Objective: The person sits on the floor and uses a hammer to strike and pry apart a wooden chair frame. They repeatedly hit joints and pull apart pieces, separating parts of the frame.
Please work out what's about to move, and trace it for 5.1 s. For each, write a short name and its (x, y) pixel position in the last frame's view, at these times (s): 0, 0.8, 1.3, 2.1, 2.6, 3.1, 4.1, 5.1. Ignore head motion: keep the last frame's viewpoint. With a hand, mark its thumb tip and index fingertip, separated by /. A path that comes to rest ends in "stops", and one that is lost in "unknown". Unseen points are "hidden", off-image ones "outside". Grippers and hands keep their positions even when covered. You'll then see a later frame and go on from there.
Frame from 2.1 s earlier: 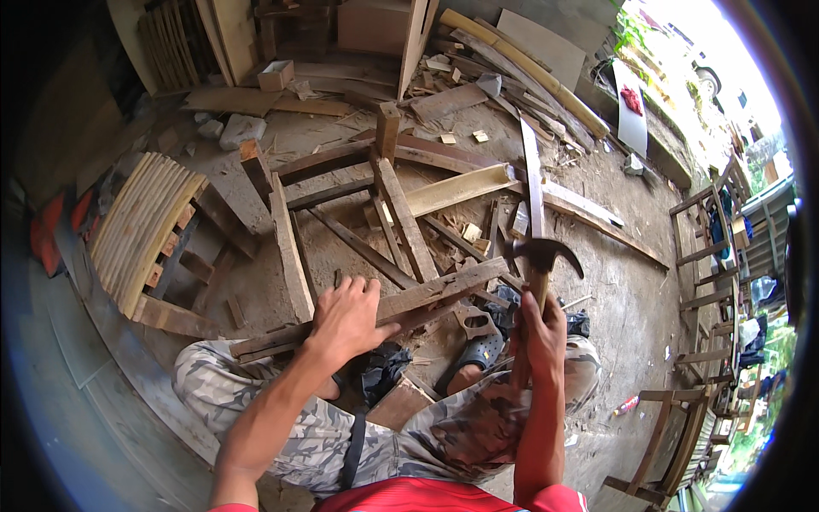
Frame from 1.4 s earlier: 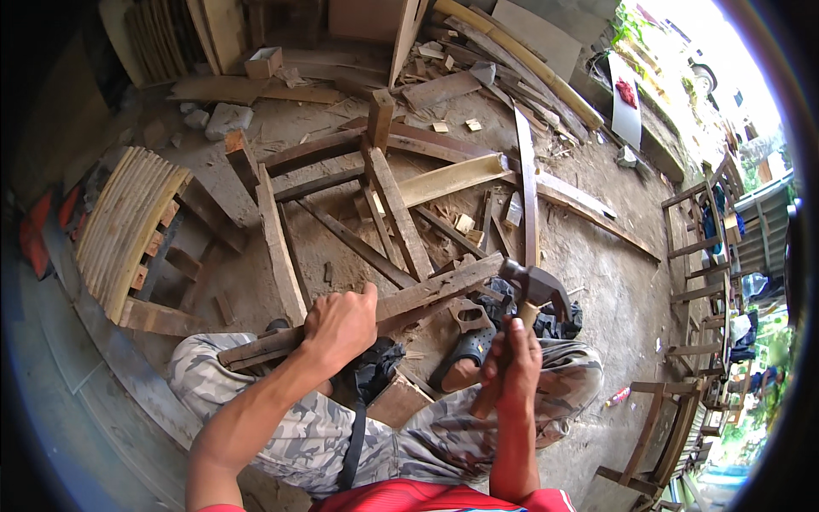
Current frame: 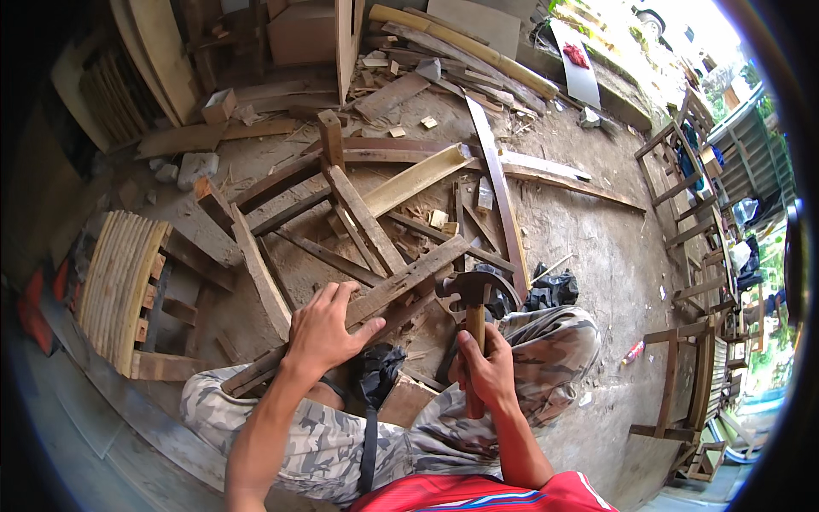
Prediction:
claw hammer with wooden handle: (475, 323) (471, 340) (465, 343) (463, 342) (460, 346) (462, 344) (455, 361) (450, 373)
weathered plank with nail holes: (356, 311) (370, 305) (377, 304) (362, 308) (364, 304) (361, 304) (338, 218) (299, 269)
left hand: (380, 321)/(354, 295) (401, 302)/(387, 296) (403, 309)/(394, 310) (412, 294)/(388, 296) (409, 285)/(394, 287) (407, 289)/(397, 265) (365, 210)/(347, 217) (274, 206)/(270, 217)
right hand: (462, 333)/(464, 336) (457, 353)/(460, 352) (450, 357)/(456, 355) (448, 357)/(455, 352) (446, 363)/(453, 359) (447, 360)/(454, 363) (441, 357)/(442, 364) (448, 382)/(444, 367)

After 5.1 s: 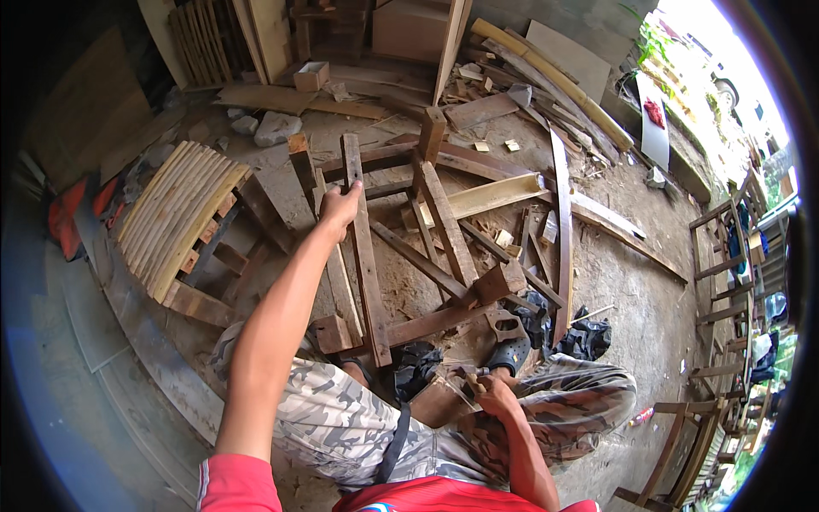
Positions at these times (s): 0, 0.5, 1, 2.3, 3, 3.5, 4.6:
claw hammer with wooden handle: (479, 387) (472, 387) (469, 387) (470, 386) (472, 390) (471, 391) (463, 393)
weathered plank with nail holes: (363, 250) (335, 258) (334, 266) (333, 264) (332, 259) (331, 260) (340, 248)
thin brown wooden slat: (420, 260) (420, 260) (420, 260) (420, 260) (420, 260) (420, 260) (400, 256)
left hand: (357, 182)/(347, 192) (330, 202)/(315, 202) (324, 210)/(318, 212) (327, 219)/(305, 210) (324, 219)/(305, 211) (319, 217)/(299, 209) (429, 262)/(411, 277)

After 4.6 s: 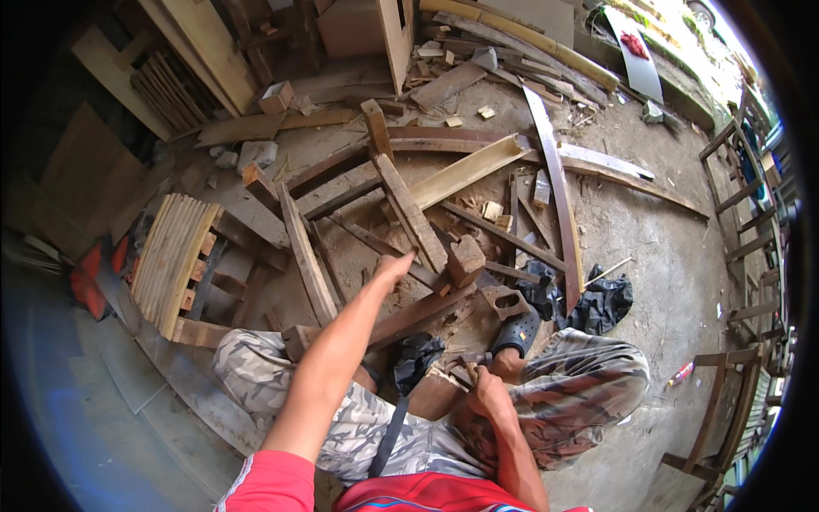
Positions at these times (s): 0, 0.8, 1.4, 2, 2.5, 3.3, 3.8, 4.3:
claw hammer with wooden handle: (473, 375) (475, 366) (472, 365) (478, 370) (469, 364) (467, 354) (473, 334) (473, 334)
thin brown wooden slat: (384, 248) (404, 254) (356, 290) (321, 223) (239, 256) (296, 306) stops
left hand: (419, 248)/(407, 265) (424, 276)/(414, 281) (347, 342)/(384, 317) (341, 267)/(344, 258) (259, 284)/(240, 278) (413, 260)/(391, 236) (443, 312)/(424, 300) (441, 319)/(423, 307)
right hand: (478, 389)/(482, 374) (476, 374)/(480, 364) (473, 379)/(477, 364) (475, 384)/(482, 368) (472, 376)/(475, 359) (473, 352)/(476, 345) (500, 323)/(504, 322) (539, 264)/(548, 261)

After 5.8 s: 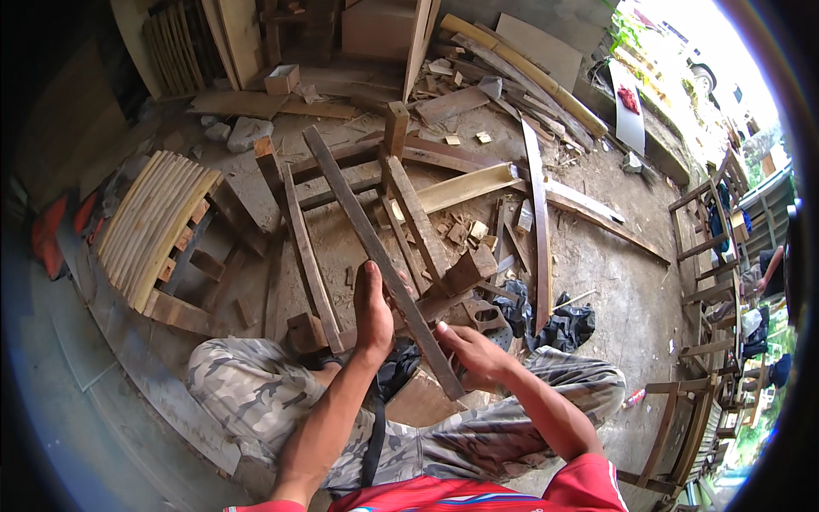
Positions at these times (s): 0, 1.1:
right hand: (438, 326)/(432, 343) (453, 346)/(462, 337)

